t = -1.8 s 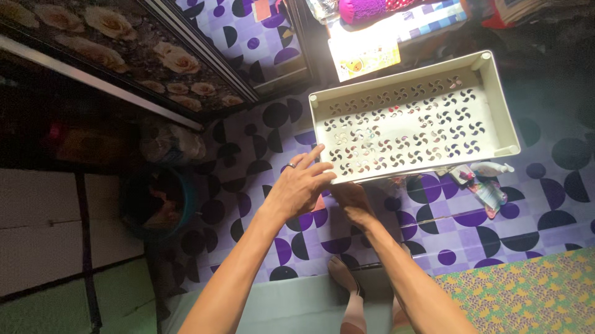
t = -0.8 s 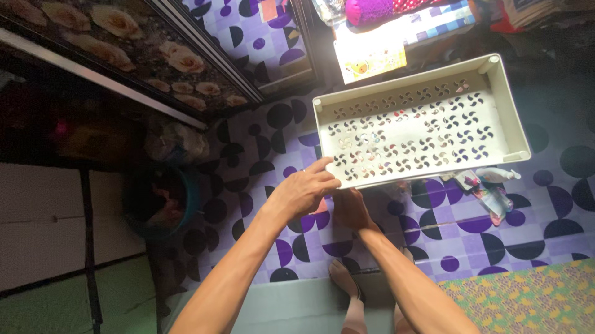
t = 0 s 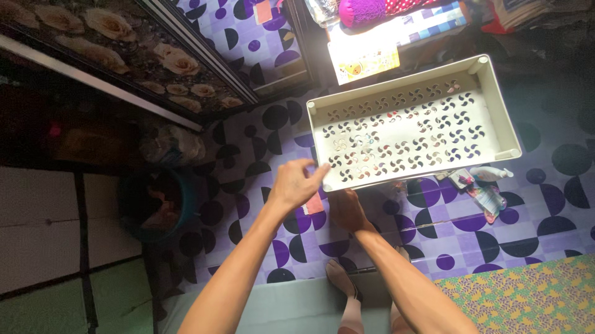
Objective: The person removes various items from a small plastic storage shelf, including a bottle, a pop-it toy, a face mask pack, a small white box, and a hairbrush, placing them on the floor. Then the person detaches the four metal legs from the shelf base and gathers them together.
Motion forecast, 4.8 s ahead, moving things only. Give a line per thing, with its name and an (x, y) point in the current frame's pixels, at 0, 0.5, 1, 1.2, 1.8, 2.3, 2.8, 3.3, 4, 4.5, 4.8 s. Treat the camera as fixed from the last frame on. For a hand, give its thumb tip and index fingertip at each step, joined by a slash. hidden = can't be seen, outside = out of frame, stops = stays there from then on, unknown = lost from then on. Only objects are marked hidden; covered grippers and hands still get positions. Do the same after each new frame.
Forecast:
cream perforated plastic tray: (414, 125) (415, 126) (414, 126) (414, 123) (411, 124) (407, 129) (406, 130) (397, 134) (378, 134) (375, 127) (377, 126)
left hand: (326, 168)/(315, 168) (324, 171)/(318, 183) (325, 172)/(320, 190) (324, 169)/(319, 188) (324, 171)/(317, 189) (321, 168)/(317, 175) (321, 169)/(316, 177) (314, 172)/(319, 168) (295, 160)/(293, 145) (307, 165)/(298, 159) (308, 161)/(280, 140)
right hand: (331, 196)/(327, 188) (333, 199)/(330, 198) (334, 199)/(328, 196) (333, 197)/(329, 197) (329, 204)/(329, 205) (330, 208)/(327, 203) (328, 203)/(329, 196) (336, 207)/(338, 198) (407, 166)/(388, 162) (424, 146)/(393, 150) (370, 178)/(380, 168)

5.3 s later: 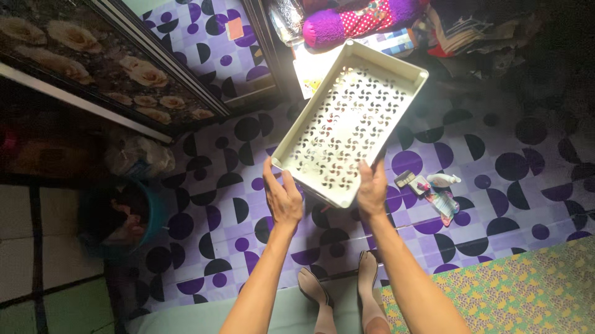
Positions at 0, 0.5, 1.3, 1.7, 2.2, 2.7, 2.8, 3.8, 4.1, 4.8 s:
cream perforated plastic tray: (349, 124) (359, 125) (359, 115) (356, 118) (357, 116) (372, 112) (372, 112) (367, 116) stops
tiered storage shelf with metal legs: hidden hidden (354, 196) (354, 199) (363, 194) (386, 192) (386, 191) hidden hidden hidden
left hand: (287, 172)/(268, 157) (303, 182)/(286, 165) (336, 192)/(317, 180) (334, 196)/(319, 182) (322, 202)/(329, 186) (336, 199)/(349, 186) (337, 200)/(349, 187) (330, 206)/(347, 193) (332, 206)/(353, 196) (334, 203)/(346, 202)
right hand: (363, 163)/(366, 147) (370, 189)/(383, 165) (406, 162)/(405, 145) (397, 171)/(413, 156) (363, 198)/(366, 197) (347, 217)/(343, 189) (349, 219)/(346, 189) (342, 201)/(340, 196) (345, 203)/(340, 192) (348, 201)/(344, 194)

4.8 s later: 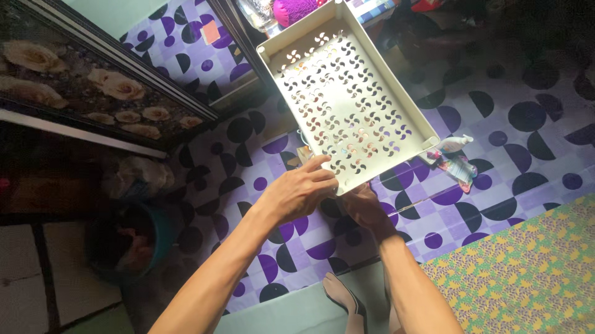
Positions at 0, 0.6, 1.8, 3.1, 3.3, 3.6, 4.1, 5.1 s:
cream perforated plastic tray: (346, 98) (339, 91) (331, 121) (323, 121) (325, 121) (326, 127) (316, 138) (301, 143)
left hand: (319, 193)/(331, 190) (329, 195)/(337, 186) (324, 192)/(316, 175) (284, 174)/(288, 161) (282, 175)/(285, 165) (295, 188)/(275, 188) (347, 200)/(341, 199) (308, 217)/(304, 217)
right hand: (340, 191)/(335, 184) (344, 187)/(339, 176) (400, 172)/(384, 173) (388, 177)/(371, 184) (382, 182)/(366, 192) (380, 163)/(373, 177) (364, 122)/(360, 131) (341, 143)/(342, 143)

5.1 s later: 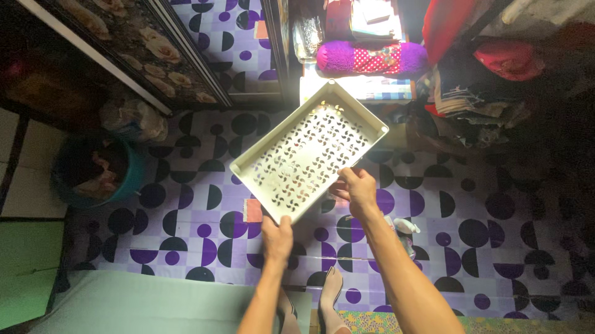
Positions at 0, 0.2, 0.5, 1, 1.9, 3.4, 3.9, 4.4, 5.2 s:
cream perforated plastic tray: (310, 154) (309, 153) (310, 149) (307, 149) (291, 141) (282, 151) (277, 153) (281, 160) (288, 162)
tiered storage shelf with metal legs: hidden (306, 203) (297, 197) (307, 195) (306, 186) hidden hidden hidden hidden
left hand: (285, 216)/(281, 214) (266, 206)/(265, 198) (249, 185)/(253, 179) (282, 188)/(256, 172) (313, 189)/(301, 173) (346, 189)/(342, 188) (341, 159)/(338, 158) (360, 140)/(353, 139) (367, 147)/(367, 144)
right hand: (342, 171)/(341, 171) (333, 177)/(330, 176) (324, 182)/(321, 182) (362, 171)/(352, 176) (363, 185)/(364, 175) (359, 176)/(351, 176) (364, 159)/(357, 159) (358, 138)/(351, 133) (352, 136)/(347, 141)

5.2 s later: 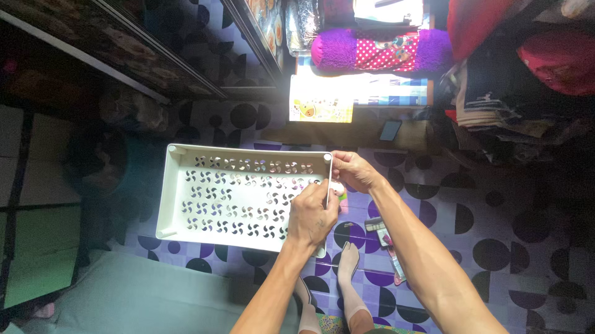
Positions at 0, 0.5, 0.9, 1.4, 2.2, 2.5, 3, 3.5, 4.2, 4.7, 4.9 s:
cream perforated plastic tray: (245, 199) (249, 199) (274, 188) (266, 188) (337, 195) (364, 202) (405, 220) (417, 232) (418, 251) (446, 274) (463, 294)
left hand: (335, 192)/(336, 187) (336, 192)/(336, 186) (333, 202)/(332, 200) (336, 232)/(332, 232) (298, 250)/(281, 214) (306, 245)/(305, 209) (344, 261)/(353, 230) (365, 275)/(362, 244) (365, 282)/(371, 260) (383, 282)/(396, 266) (397, 290)/(410, 277)
right hand: (331, 159)/(326, 162) (331, 164)/(322, 165) (337, 161)/(326, 159) (366, 182)/(341, 179) (402, 274)/(384, 245) (414, 293)/(398, 258) (433, 313)/(428, 278) (450, 319)/(455, 287) (428, 325)/(435, 303) outside/(434, 326) outside

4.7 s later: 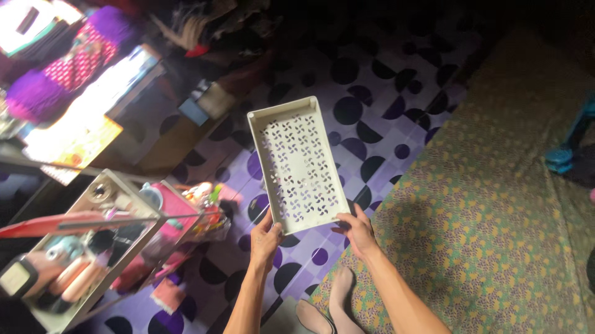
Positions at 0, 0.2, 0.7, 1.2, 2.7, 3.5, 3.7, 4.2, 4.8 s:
cream perforated plastic tray: (297, 166) (321, 164) (373, 172) (386, 187) (383, 183) (390, 190) stops
left hand: (281, 225)/(277, 204) (295, 216)/(294, 197) (337, 213)/(337, 199) (348, 212)/(349, 203) (360, 209)/(358, 197) (358, 204)/(355, 187) (346, 212)/(341, 193) (302, 239)/(290, 220) (225, 284)/(211, 267)
right hand: (340, 214)/(339, 203) (355, 218)/(354, 208) (392, 230)/(392, 221) (389, 236)/(389, 235) (367, 220)/(381, 217) (370, 218)/(383, 200) (362, 219)/(372, 199) (323, 238)/(327, 213) (246, 271)/(245, 241)

